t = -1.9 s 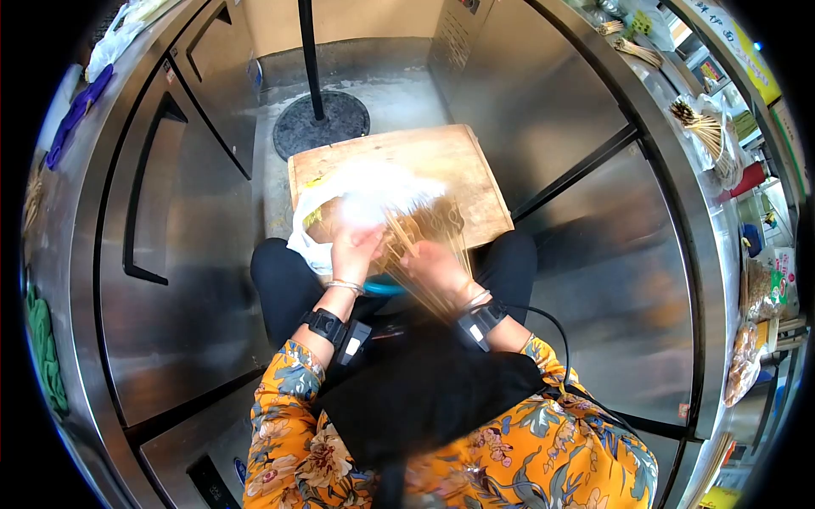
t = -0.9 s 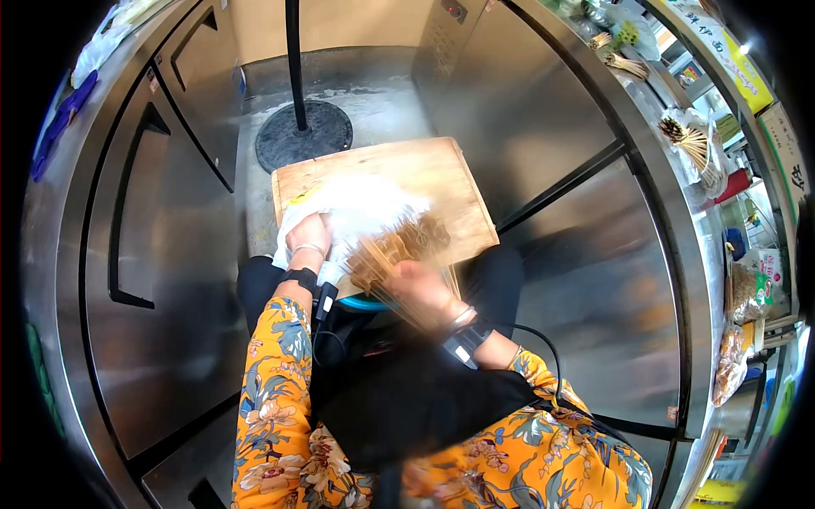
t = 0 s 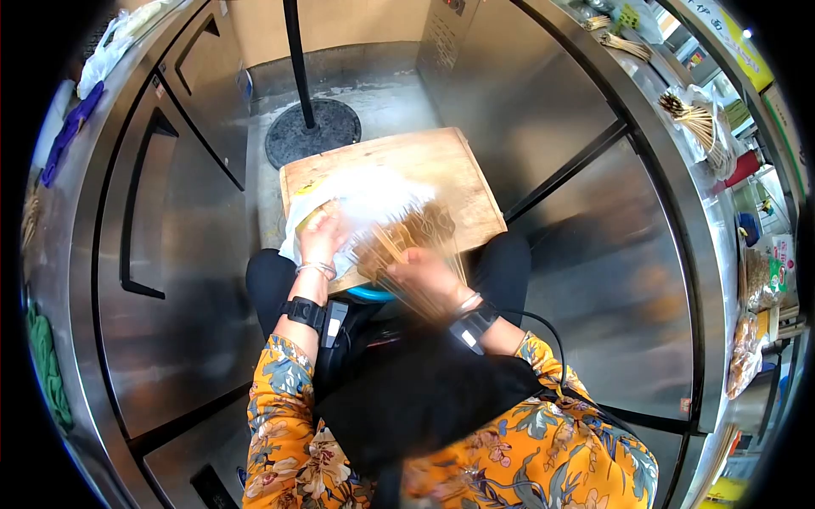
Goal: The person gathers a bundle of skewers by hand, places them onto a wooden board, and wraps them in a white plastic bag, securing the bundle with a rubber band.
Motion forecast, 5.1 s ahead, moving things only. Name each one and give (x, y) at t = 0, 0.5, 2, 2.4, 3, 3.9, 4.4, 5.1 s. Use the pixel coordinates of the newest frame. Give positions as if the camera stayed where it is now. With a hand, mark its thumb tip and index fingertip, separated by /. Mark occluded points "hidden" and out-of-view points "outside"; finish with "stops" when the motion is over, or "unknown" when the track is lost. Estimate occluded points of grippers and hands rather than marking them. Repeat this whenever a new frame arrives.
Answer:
left hand: (336, 214)/(338, 212) (347, 222)/(346, 222) (374, 245)/(370, 240) (371, 237)/(365, 235) (328, 206)/(323, 200) (335, 213)/(334, 210) (340, 223)/(340, 221) (345, 232)/(349, 230)

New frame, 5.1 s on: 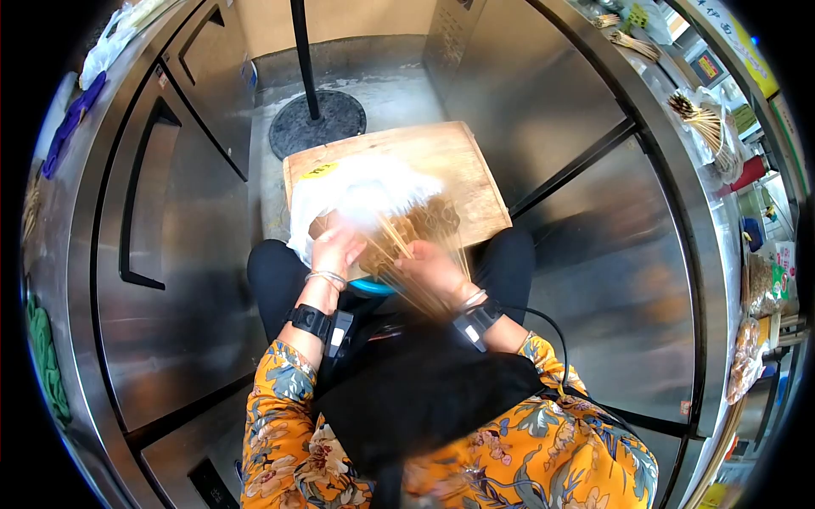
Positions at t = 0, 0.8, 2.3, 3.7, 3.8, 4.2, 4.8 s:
left hand: (349, 224)/(353, 223) (363, 225)/(364, 221) (338, 206)/(334, 200) (355, 226)/(360, 224) (357, 226)/(360, 222) (355, 221)/(355, 214) (383, 240)/(374, 228)
right hand: (397, 262)/(400, 263) (399, 261)/(400, 262) (413, 270)/(416, 271) (393, 261)/(400, 267) (394, 261)/(400, 267) (394, 261)/(401, 266) (400, 252)/(402, 258)

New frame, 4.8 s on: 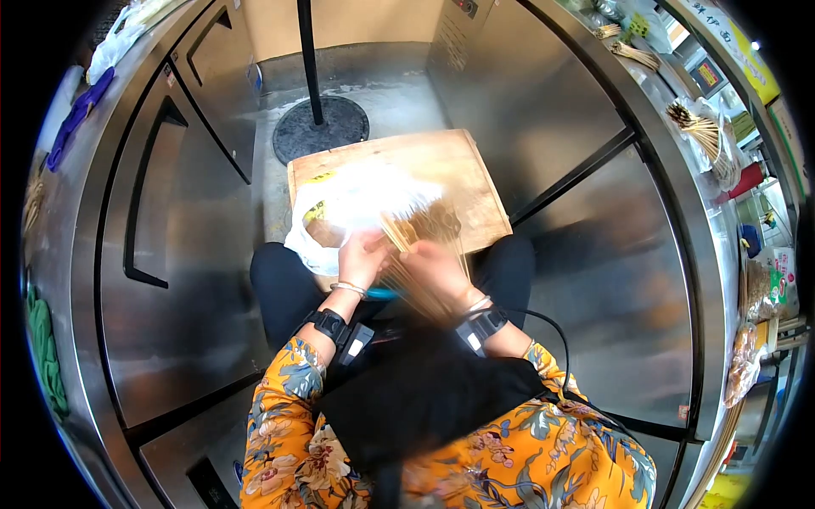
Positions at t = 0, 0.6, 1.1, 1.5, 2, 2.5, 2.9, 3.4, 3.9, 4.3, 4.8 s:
left hand: (386, 246)/(377, 234) (325, 238)/(321, 227) (323, 232)/(323, 230) (330, 229)/(328, 223) (341, 216)/(343, 212) (346, 216)/(348, 211) (349, 218)/(349, 212) (357, 221)/(359, 219) (360, 219)/(359, 212) (376, 226)/(374, 218) (385, 241)/(378, 234)

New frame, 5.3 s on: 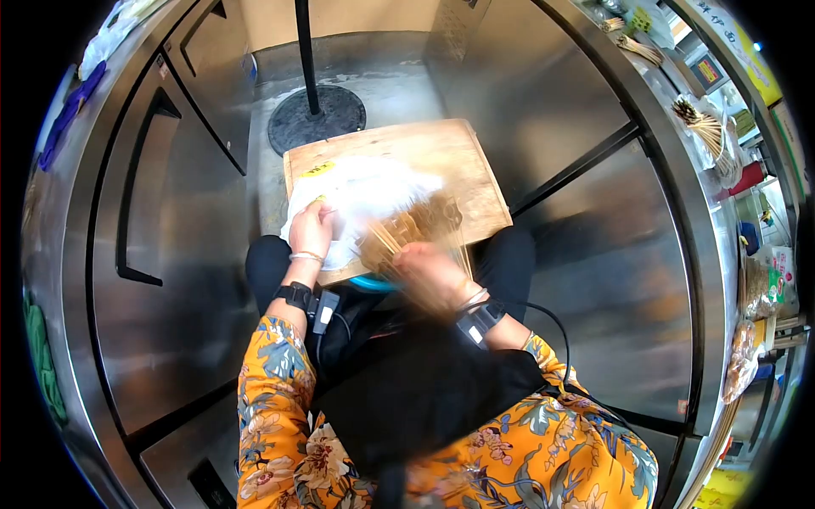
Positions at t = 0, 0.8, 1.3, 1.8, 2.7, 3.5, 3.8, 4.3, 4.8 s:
left hand: (330, 217)/(332, 214) (330, 226)/(326, 220) (325, 214)/(321, 213) (330, 216)/(331, 213) (338, 217)/(335, 215) (343, 222)/(344, 217) (349, 222)/(348, 216) (373, 238)/(368, 233) (358, 227)/(360, 224)
right hand: (398, 258)/(399, 262) (393, 259)/(403, 268) (393, 260)/(401, 268) (389, 264)/(399, 271) (381, 262)/(388, 267) (389, 264)/(394, 268) (392, 264)/(396, 269) stops

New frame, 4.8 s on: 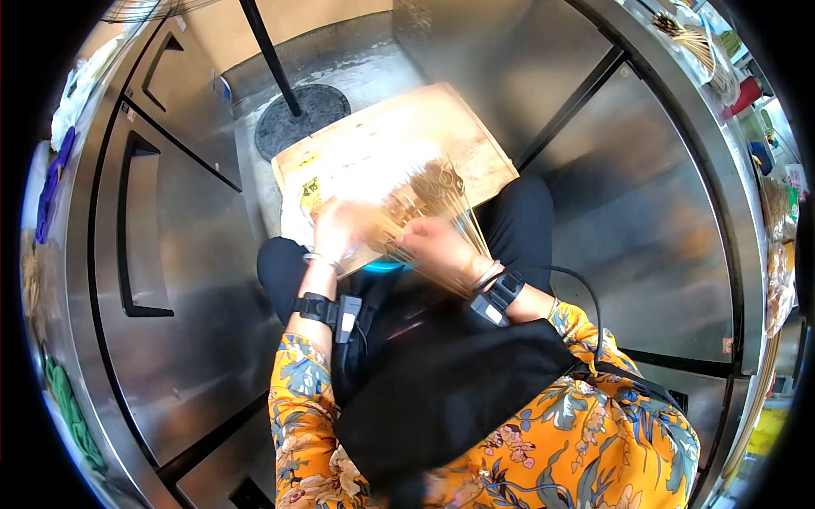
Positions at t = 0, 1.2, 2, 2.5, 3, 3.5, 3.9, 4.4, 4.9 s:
left hand: (357, 213)/(358, 209) (318, 210)/(321, 204) (342, 208)/(342, 204) (340, 203)/(337, 201) (351, 211)/(353, 211) (345, 213)/(341, 206) (375, 221)/(367, 215) (354, 213)/(356, 211) (324, 207)/(326, 205)

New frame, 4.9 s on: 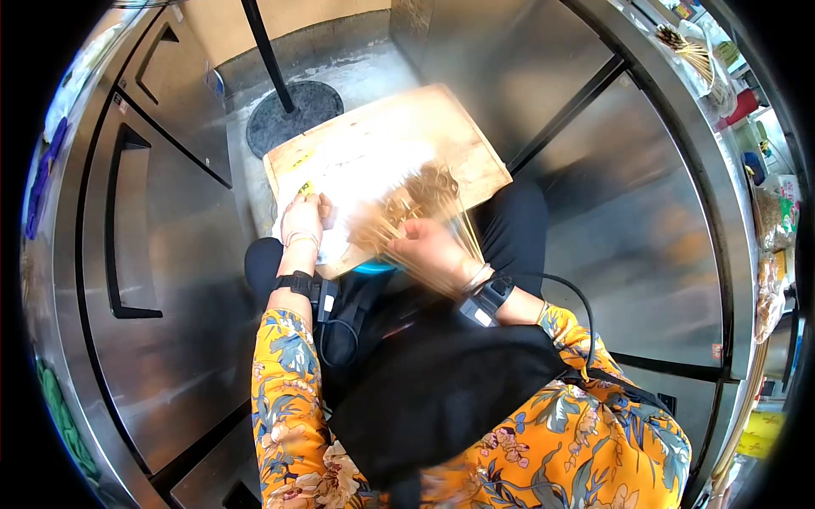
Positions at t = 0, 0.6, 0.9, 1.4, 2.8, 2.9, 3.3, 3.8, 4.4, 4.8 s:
left hand: (316, 207)/(318, 205) (317, 208)/(314, 204) (328, 207)/(321, 202) (332, 210)/(327, 207) (371, 221)/(367, 210) (376, 226)/(370, 213) (380, 228)/(363, 215) (321, 213)/(317, 204) (311, 205)/(311, 203) (319, 212)/(315, 200)

